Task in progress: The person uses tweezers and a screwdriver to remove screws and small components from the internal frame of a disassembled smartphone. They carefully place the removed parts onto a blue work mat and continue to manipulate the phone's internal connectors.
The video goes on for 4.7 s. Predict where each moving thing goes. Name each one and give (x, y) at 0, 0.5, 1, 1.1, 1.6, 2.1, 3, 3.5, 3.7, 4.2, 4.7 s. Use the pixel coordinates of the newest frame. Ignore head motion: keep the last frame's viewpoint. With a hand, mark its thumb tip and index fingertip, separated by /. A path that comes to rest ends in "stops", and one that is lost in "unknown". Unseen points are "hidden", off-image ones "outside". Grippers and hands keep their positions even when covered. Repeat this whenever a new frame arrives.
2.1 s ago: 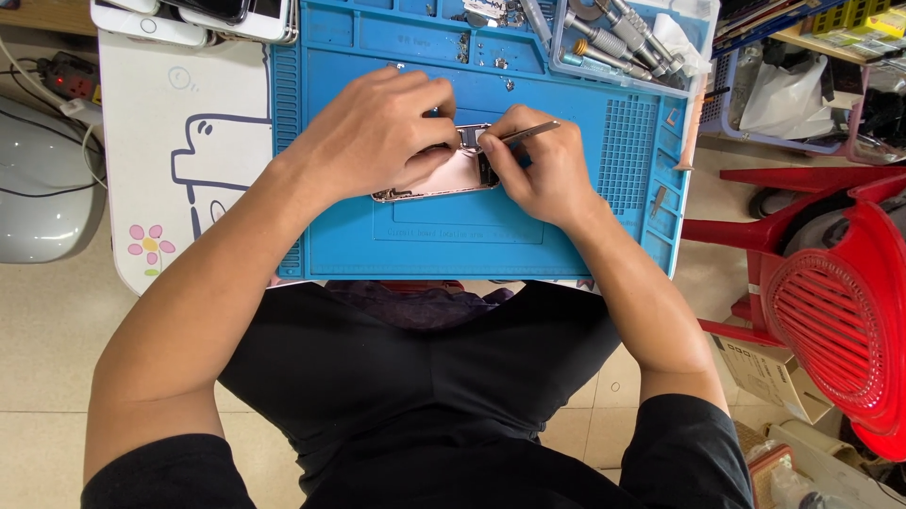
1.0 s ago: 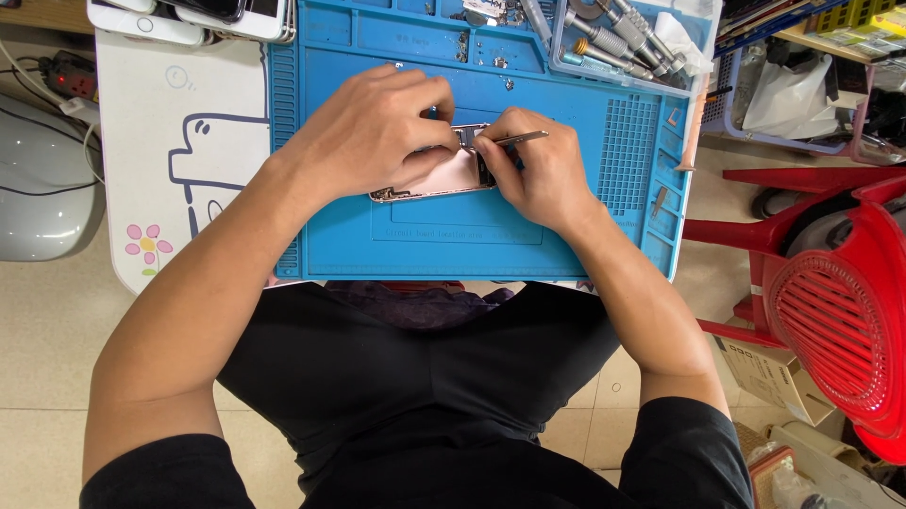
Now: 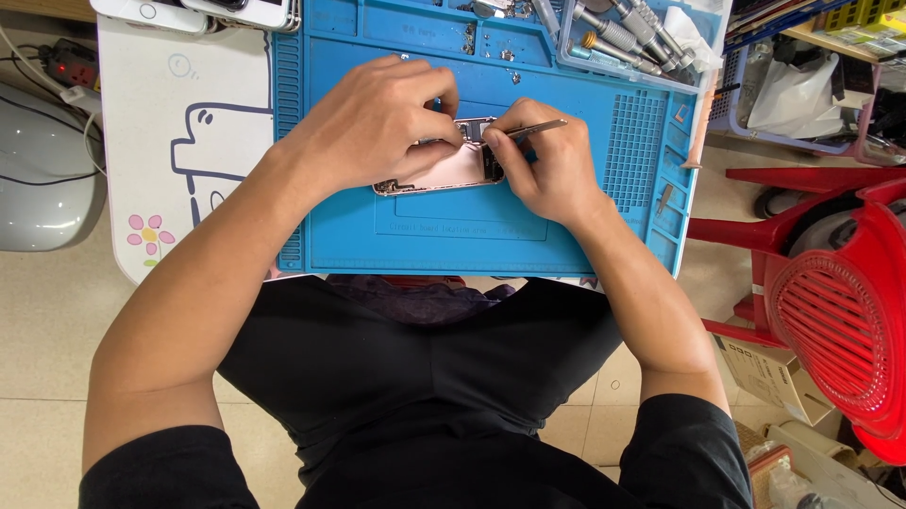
opened pink smartphone chassis: (439, 158) (438, 158) (438, 158) (438, 157) (444, 159) (459, 172) (471, 176) (472, 181) (460, 175) (460, 175) (450, 172)
curved metal tweezers: (521, 131) (523, 130) (518, 133) (518, 133) (595, 95) (637, 284) (635, 276) (647, 283) (659, 285) (647, 283) (636, 288)
left hand: (451, 140)/(448, 146) (450, 140)/(444, 141) (449, 135)/(446, 139) (450, 133)/(446, 140) (453, 141)/(465, 127) (454, 151)/(452, 127) (470, 150)/(463, 140) (465, 166)/(451, 146) (382, 169)/(372, 138) (408, 215)/(403, 147) (392, 211)/(394, 139)
right hand: (494, 130)/(495, 137) (493, 128)/(491, 136) (487, 129)/(487, 137) (488, 130)/(488, 137) (568, 86)/(563, 81) (617, 259)/(611, 254) (631, 261)/(618, 248) (645, 269)/(624, 257) (665, 278)/(620, 267) (661, 273)/(618, 270) (647, 276)/(607, 278)

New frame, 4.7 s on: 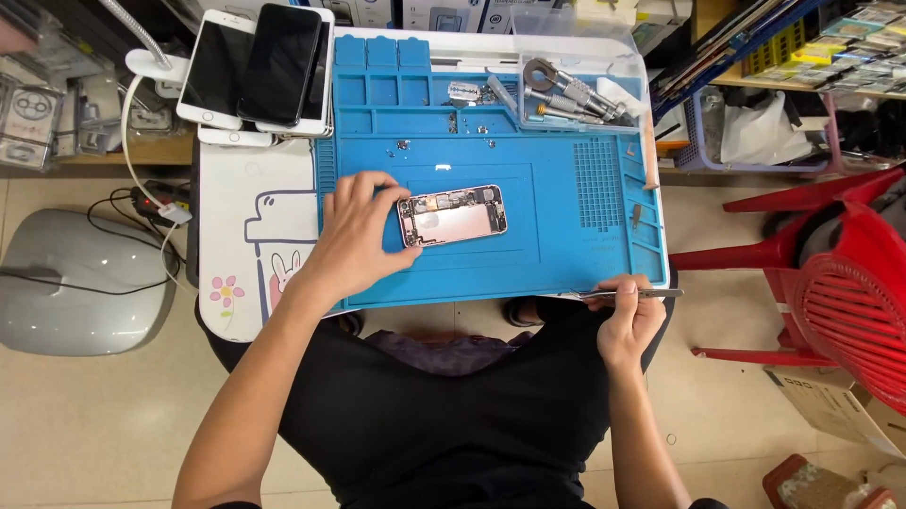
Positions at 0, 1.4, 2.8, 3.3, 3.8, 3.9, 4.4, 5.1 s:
opened pink smartphone chassis: (452, 216) (499, 223) stops
curved metal tweezers: (627, 293) (639, 274) (540, 130) (541, 129) (542, 130) (540, 130) (533, 132) (533, 133)
left hand: (410, 253)/(406, 197) (488, 192)/(490, 166) (484, 181)/(490, 155) (480, 183)/(487, 162) (482, 181)/(491, 163) (484, 180)/(493, 159) (484, 185)/(492, 163) (488, 191)/(496, 165)
right hand: (632, 279)/(602, 290) (642, 263)/(613, 266) (527, 126)/(521, 128) (528, 124)/(521, 124) (527, 125)/(521, 127) (525, 124)/(519, 124) (518, 128)/(512, 125) (517, 130)/(511, 128)

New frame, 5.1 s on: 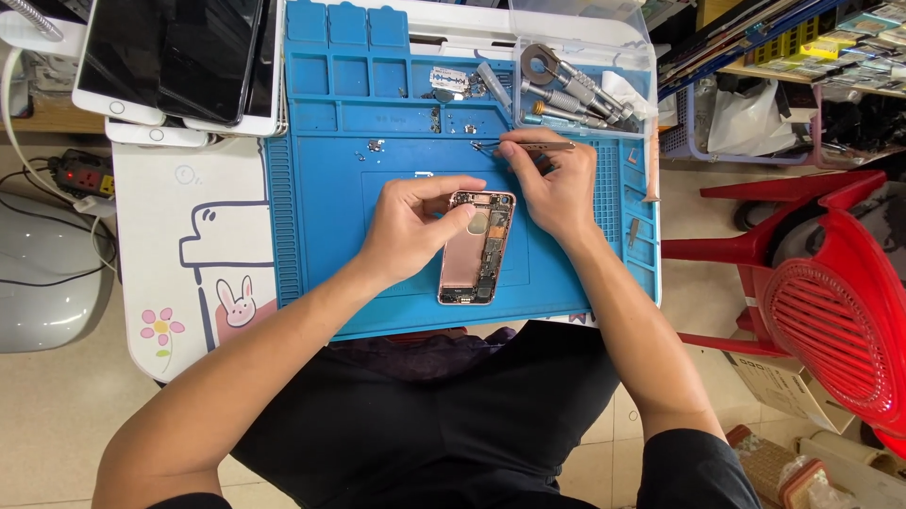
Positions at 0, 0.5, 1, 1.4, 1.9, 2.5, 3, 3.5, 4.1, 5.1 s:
curved metal tweezers: (527, 146) (526, 145) (525, 147) (529, 145) (556, 145) (526, 180) (524, 178) (527, 180) (540, 151) (524, 155)
left hand: (472, 211)/(482, 182) (469, 207)/(476, 178) (462, 206)/(469, 178) (465, 204)/(471, 173) (465, 198)/(468, 162) (464, 201)/(469, 173) (464, 203)/(465, 172) (459, 203)/(460, 175) (459, 214)/(472, 196) (443, 179)/(458, 152)
right hand: (508, 140)/(501, 137) (509, 138)/(500, 138) (507, 142)/(497, 140) (513, 141)/(503, 139) (557, 139)/(529, 131) (490, 194)/(509, 187) (488, 194)/(507, 187) (493, 191)/(509, 184) (537, 141)/(520, 141) (513, 148)/(505, 148)

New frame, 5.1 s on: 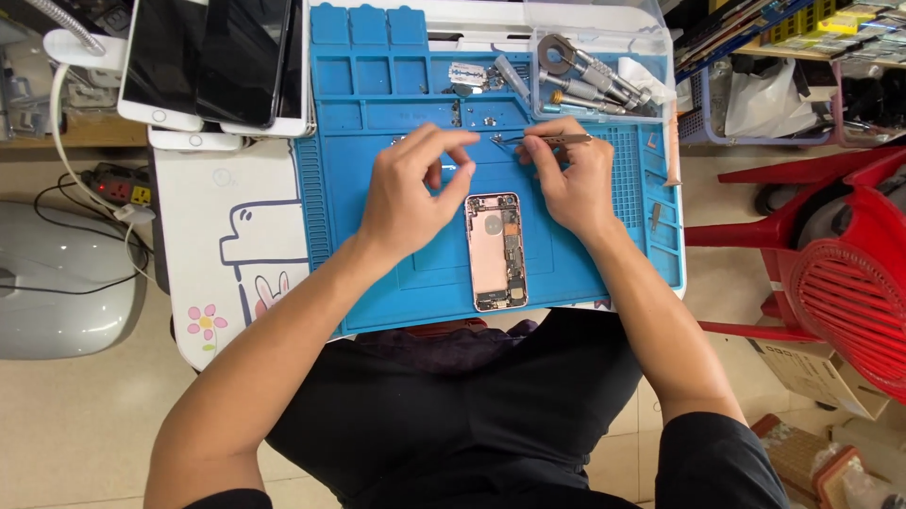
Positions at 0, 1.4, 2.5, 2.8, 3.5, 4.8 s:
curved metal tweezers: (545, 140) (617, 147) (617, 188) (568, 195) (606, 191) (597, 196)
silver precision screwdriver: (597, 75) (597, 75) (597, 75) (597, 75) (597, 75) (692, 57)
left hand: (467, 168)/(482, 140) (465, 147)/(460, 147) (470, 151)/(468, 154) (488, 189)/(494, 181) (481, 167)/(483, 174) (472, 159)/(477, 164)
right hand: (534, 134)/(526, 134) (608, 142)/(604, 139) (600, 182)/(597, 174) (545, 193)/(539, 190) (620, 186)/(606, 182) (656, 47)/(669, 45)

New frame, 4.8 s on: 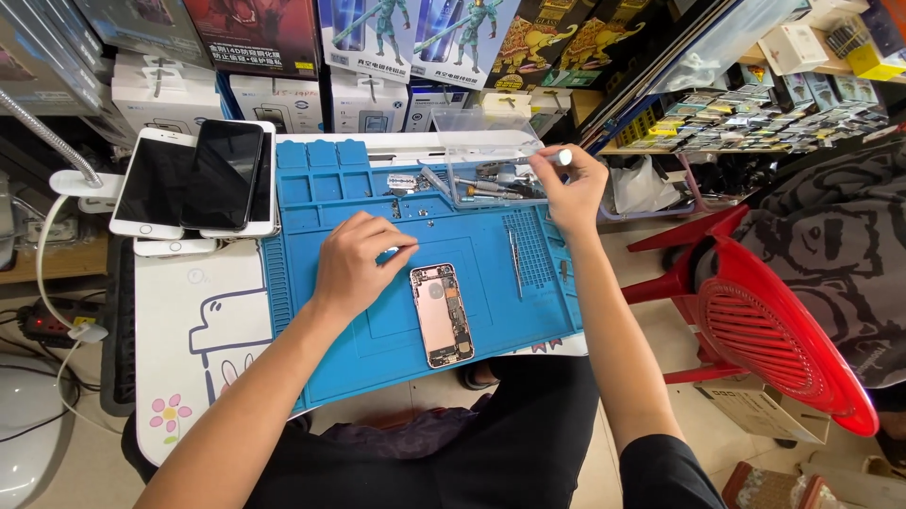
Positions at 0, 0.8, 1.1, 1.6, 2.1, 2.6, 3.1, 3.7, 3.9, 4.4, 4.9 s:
silver precision screwdriver: (552, 160) (586, 182) (537, 148) (507, 176) (508, 179) (505, 177) (496, 174) stops
dark ring magnet: (488, 170) (488, 170) (488, 170) (478, 158) (470, 160) (477, 162) (468, 165) (459, 164) stops
right hand: (527, 155)/(536, 153) (622, 167)/(585, 173) (534, 153)/(523, 153) (491, 172)/(484, 160) (491, 176)/(485, 169) (490, 175)/(484, 177) (483, 180)/(486, 175) (483, 177)/(485, 170) (485, 174)/(487, 167) (493, 180)/(477, 167) (499, 174)/(487, 165)

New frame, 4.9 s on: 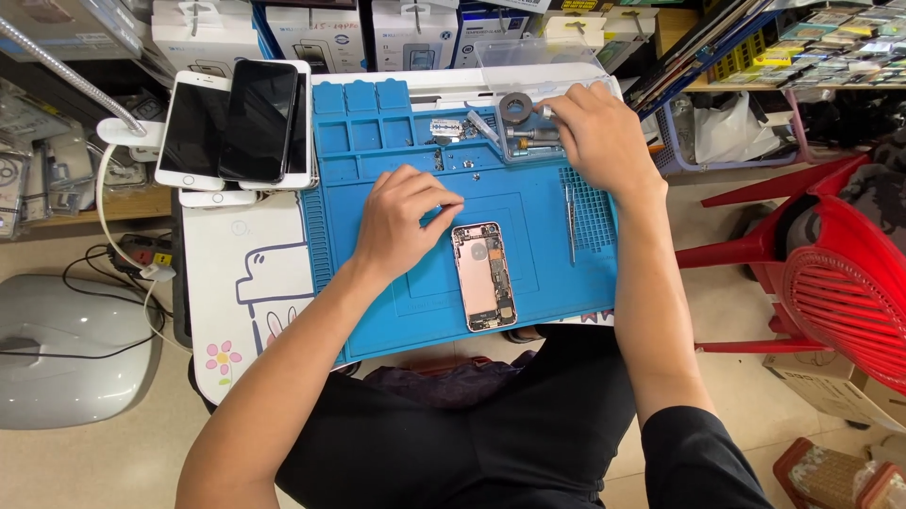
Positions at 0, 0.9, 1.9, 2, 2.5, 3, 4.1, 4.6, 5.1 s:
silver precision screwdriver: (562, 112) (569, 111) (613, 122) (584, 135) (520, 180) (520, 181) (550, 177) (523, 201) (518, 206)
left hand: (460, 206)/(459, 204) (462, 207)/(461, 203) (464, 206)/(461, 205) (464, 208)/(459, 209) (448, 193)/(448, 193) (451, 194)/(448, 196) (473, 235)/(466, 218) (473, 241)/(475, 239) (471, 240)/(473, 242)
right hand: (562, 120)/(548, 109) (557, 119)/(545, 105) (611, 101)/(575, 103) (611, 114)/(569, 134) (491, 177)/(493, 178) (490, 178)/(490, 181) (524, 177)/(519, 188) (496, 204)/(500, 213) (492, 211)/(500, 216)

